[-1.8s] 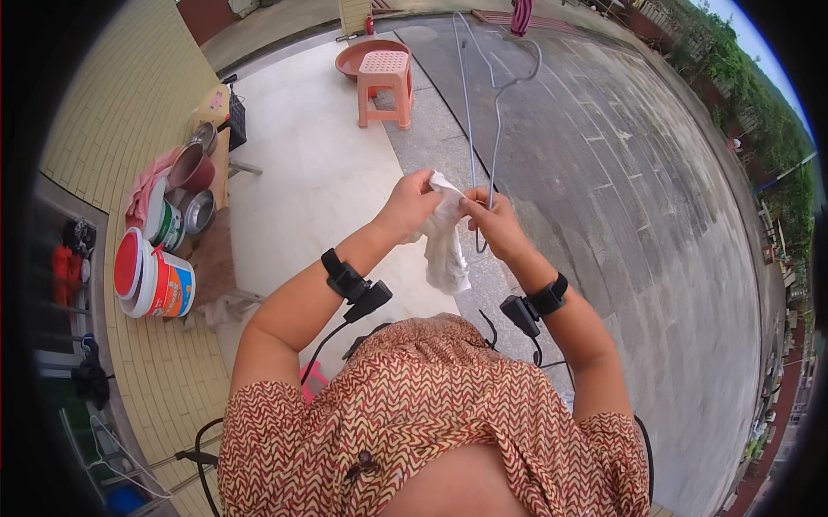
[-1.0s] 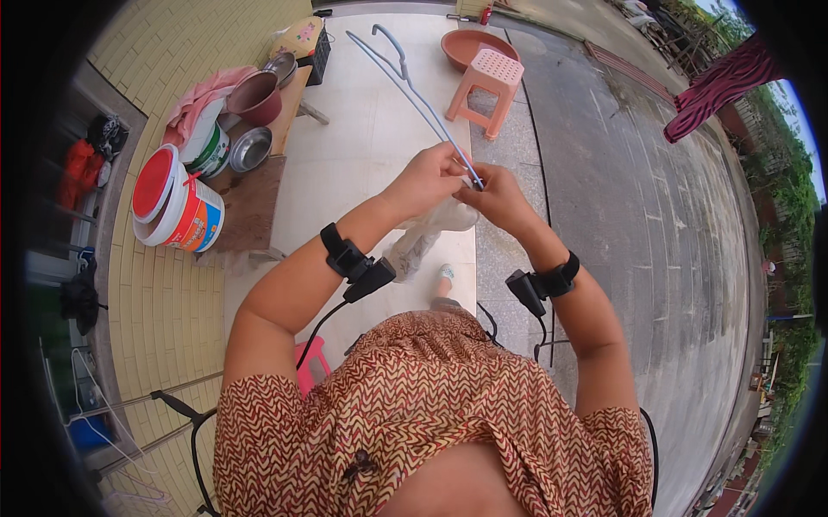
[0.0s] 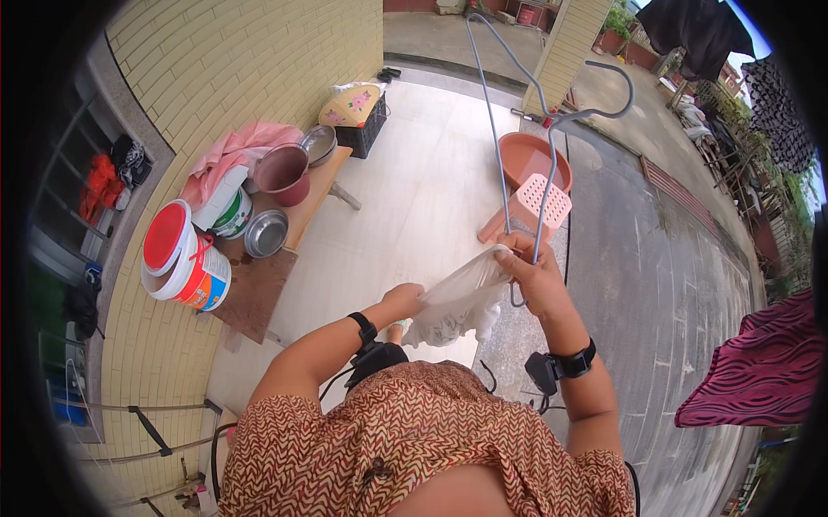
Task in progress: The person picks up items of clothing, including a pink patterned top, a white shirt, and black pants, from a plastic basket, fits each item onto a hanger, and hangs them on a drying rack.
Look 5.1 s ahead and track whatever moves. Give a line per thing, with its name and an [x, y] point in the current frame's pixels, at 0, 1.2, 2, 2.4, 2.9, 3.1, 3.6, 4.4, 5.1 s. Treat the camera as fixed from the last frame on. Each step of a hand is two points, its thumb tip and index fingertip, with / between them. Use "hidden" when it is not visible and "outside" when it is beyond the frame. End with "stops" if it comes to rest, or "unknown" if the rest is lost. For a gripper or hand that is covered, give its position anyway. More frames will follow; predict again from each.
white T-shirt with black lettering: [459, 300] [471, 157] [435, 116] [453, 84] [508, 61] [522, 44] [513, 31] [521, 51] [555, 70]
light blue clothes hanger: [524, 136] [520, 92] [507, 113] [485, 86] [515, 59] [530, 49] [529, 29] [521, 43] [556, 65]
left hand: [428, 306]/[420, 302] [421, 144]/[420, 135] [452, 95]/[446, 104] [468, 69]/[461, 70] [514, 55]/[517, 51] [533, 43]/[534, 33] [539, 22]/[537, 28] [525, 32]/[524, 36] [562, 63]/[560, 66]
right hand: [498, 253]/[496, 255] [516, 139]/[523, 146] [543, 124]/[536, 128] [503, 96]/[497, 100] [529, 81]/[525, 81] [539, 74]/[537, 73] [541, 62]/[539, 66] [559, 74]/[560, 72] [586, 83]/[585, 82]

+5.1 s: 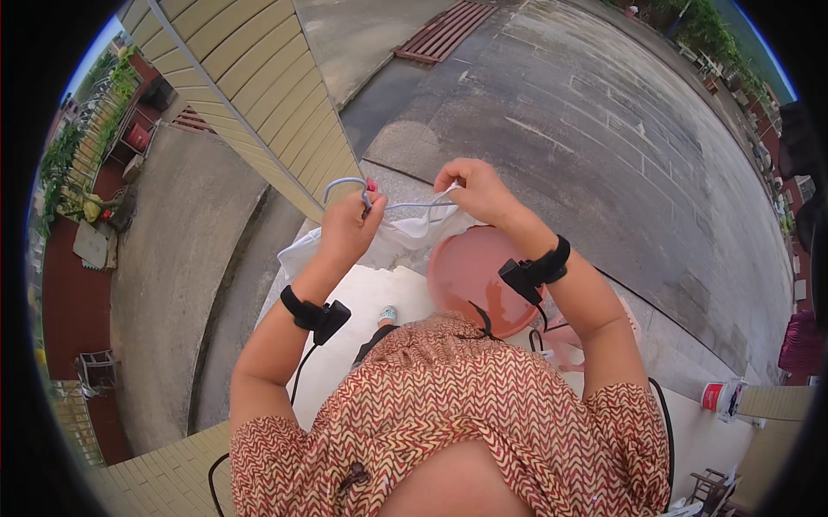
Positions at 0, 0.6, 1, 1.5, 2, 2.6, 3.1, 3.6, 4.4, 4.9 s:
white T-shirt with black lettering: [395, 233] [452, 271] [461, 249] [425, 242] [458, 237] [497, 227] [505, 213] [506, 211] [532, 219] [521, 214]
light blue clothes hanger: [375, 217] [451, 234] [416, 197] [394, 203] [481, 182] [556, 180] [597, 174] [589, 181] [583, 154] [535, 143]
left hand: [381, 202]/[375, 204] [459, 225]/[456, 222] [413, 175]/[414, 180] [405, 181]/[403, 187] [322, 181]/[316, 159] [322, 153]/[329, 151] [397, 136]/[405, 136] [337, 108]/[353, 122] [475, 100]/[471, 62] [530, 115]/[536, 102]
right hand: [462, 189]/[452, 185] [494, 245]/[484, 205] [564, 238]/[568, 209] [538, 213]/[534, 186] [592, 208]/[591, 207] [648, 234]/[645, 235] [670, 240]/[665, 241] [660, 235]/[658, 238] [649, 219]/[644, 218] [622, 205]/[619, 203]

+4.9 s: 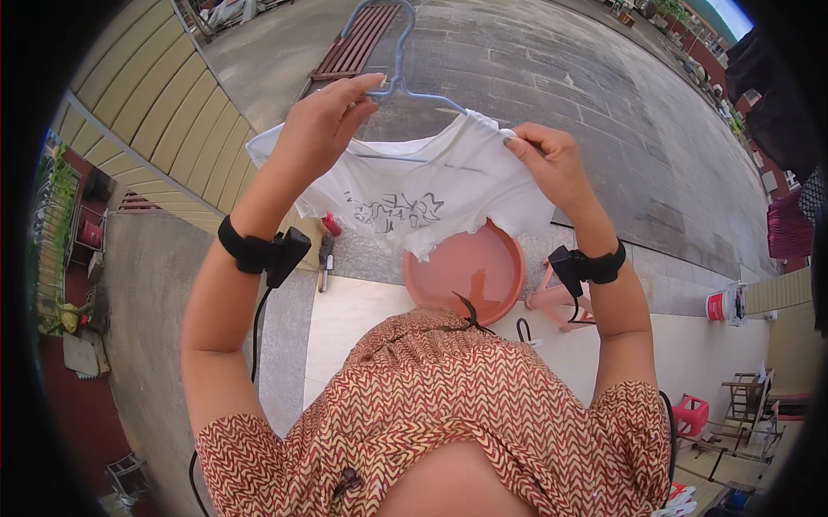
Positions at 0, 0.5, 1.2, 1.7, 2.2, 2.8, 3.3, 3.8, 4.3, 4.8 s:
white T-shirt with black lettering: [408, 194] [377, 175] [342, 174] [350, 186] [342, 195] [407, 103] [454, 75] [507, 79] [516, 129] [449, 165]
light blue clothes hanger: [395, 127] [310, 95] [245, 146] [252, 142] [296, 118] outside outside outside [576, 27] [519, 96]
left hand: [374, 106]/[378, 92] [295, 59]/[289, 66] [226, 123]/[225, 128] [242, 115]/[243, 119] [278, 81]/[279, 81] [356, 203]/[356, 200] [391, 201]/[391, 198] [428, 203]/[426, 203] [356, 208]/[357, 207] [285, 167]/[288, 170]
right hand: [511, 144]/[512, 145] [559, 147]/[538, 159] [552, 99]/[544, 101] [557, 122]/[553, 120] [473, 124]/[470, 121] [602, 12]/[581, 9] [708, 21]/[687, 12] [737, 40]/[717, 30] [662, 88]/[655, 94] [577, 131]/[578, 142]

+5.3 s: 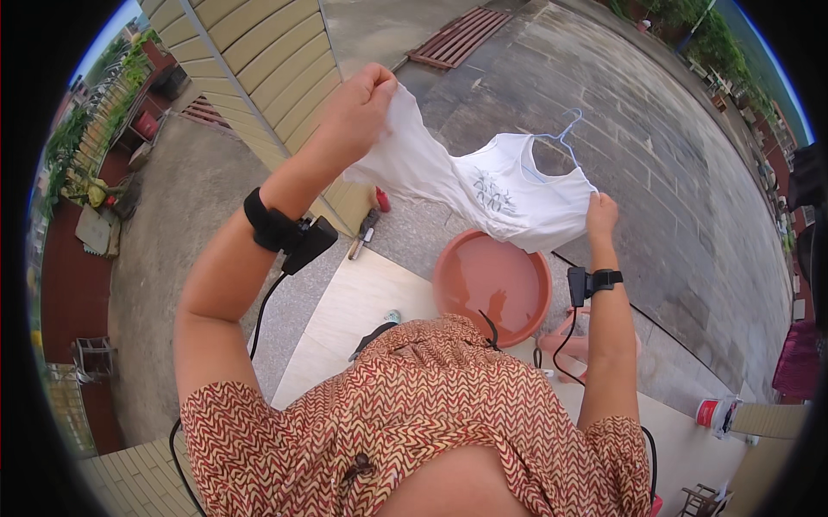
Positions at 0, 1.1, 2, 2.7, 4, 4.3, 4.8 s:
white T-shirt with black lettering: [481, 191] [441, 171] [446, 156] [553, 149] [646, 162] [660, 176] [648, 177]
light blue clothes hanger: [550, 155] [529, 151] [571, 96] [604, 38] hidden hidden [743, 76]
left hand: [390, 80]/[393, 89] [284, 37]/[298, 33] [245, 116]/[256, 112] [436, 297]/[442, 290] [491, 202]/[489, 202] [504, 199]/[505, 210] [510, 217]/[509, 223]
right hand: [594, 193]/[593, 203] [579, 180]/[579, 190] [626, 144]/[624, 151] [716, 131]/[705, 132] unknown

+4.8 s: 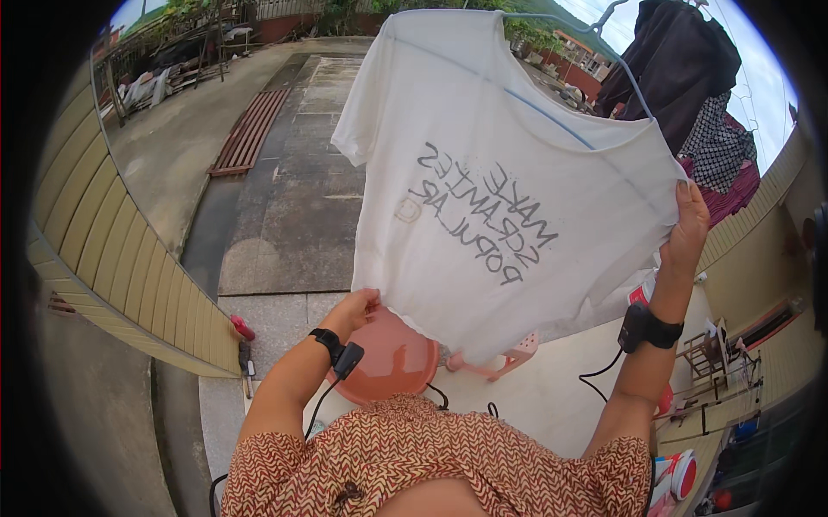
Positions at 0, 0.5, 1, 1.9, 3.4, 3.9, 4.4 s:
white T-shirt with black lettering: [492, 207] [447, 235] [386, 237] outside outside outside outside
light blue clothes hanger: [569, 78] [540, 137] [474, 146] hidden hidden hidden hidden
left hand: [375, 290]/[377, 295] [286, 254]/[289, 253] [247, 192]/[247, 195] [172, 13]/[174, 18] unknown
right hand: [683, 183]/[672, 173] [621, 178]/[614, 187] [547, 171]/[551, 185] unknown

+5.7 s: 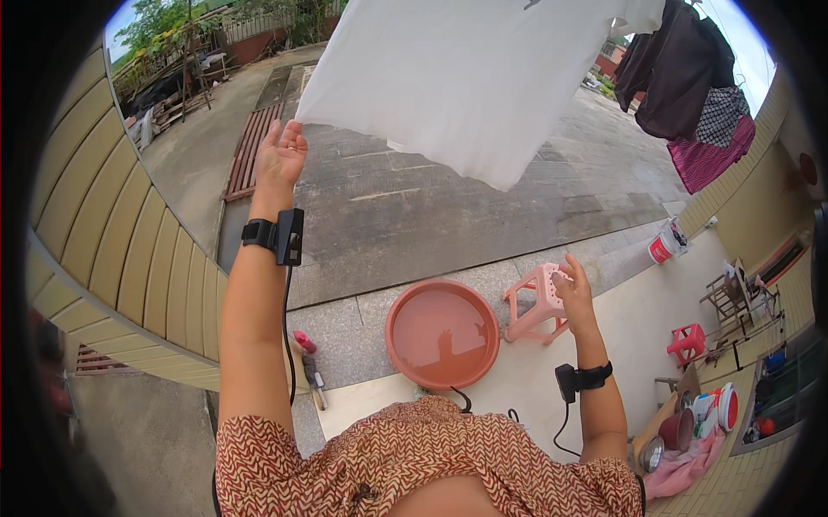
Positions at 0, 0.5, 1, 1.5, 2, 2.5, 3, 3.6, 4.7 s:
white T-shirt with black lettering: [453, 65] [461, 40] [461, 40] [461, 40] hidden hidden hidden hidden hidden
left hand: [280, 128]/[288, 127] [341, 335]/[344, 335] [407, 383]/[409, 385] [480, 363]/[477, 366] [538, 334]/[535, 337] [604, 334]/[602, 338] [606, 320]/[605, 321] [656, 282]/[654, 285] [666, 254]/[664, 256]
right hand: [554, 279]/[567, 259] [571, 321]/[576, 303] [631, 390]/[632, 382] [628, 441]/[627, 437] [648, 442]/[648, 439] [679, 416]/[678, 415] [696, 361]/[694, 360] [708, 329]/[706, 329] [751, 314]/[751, 324]

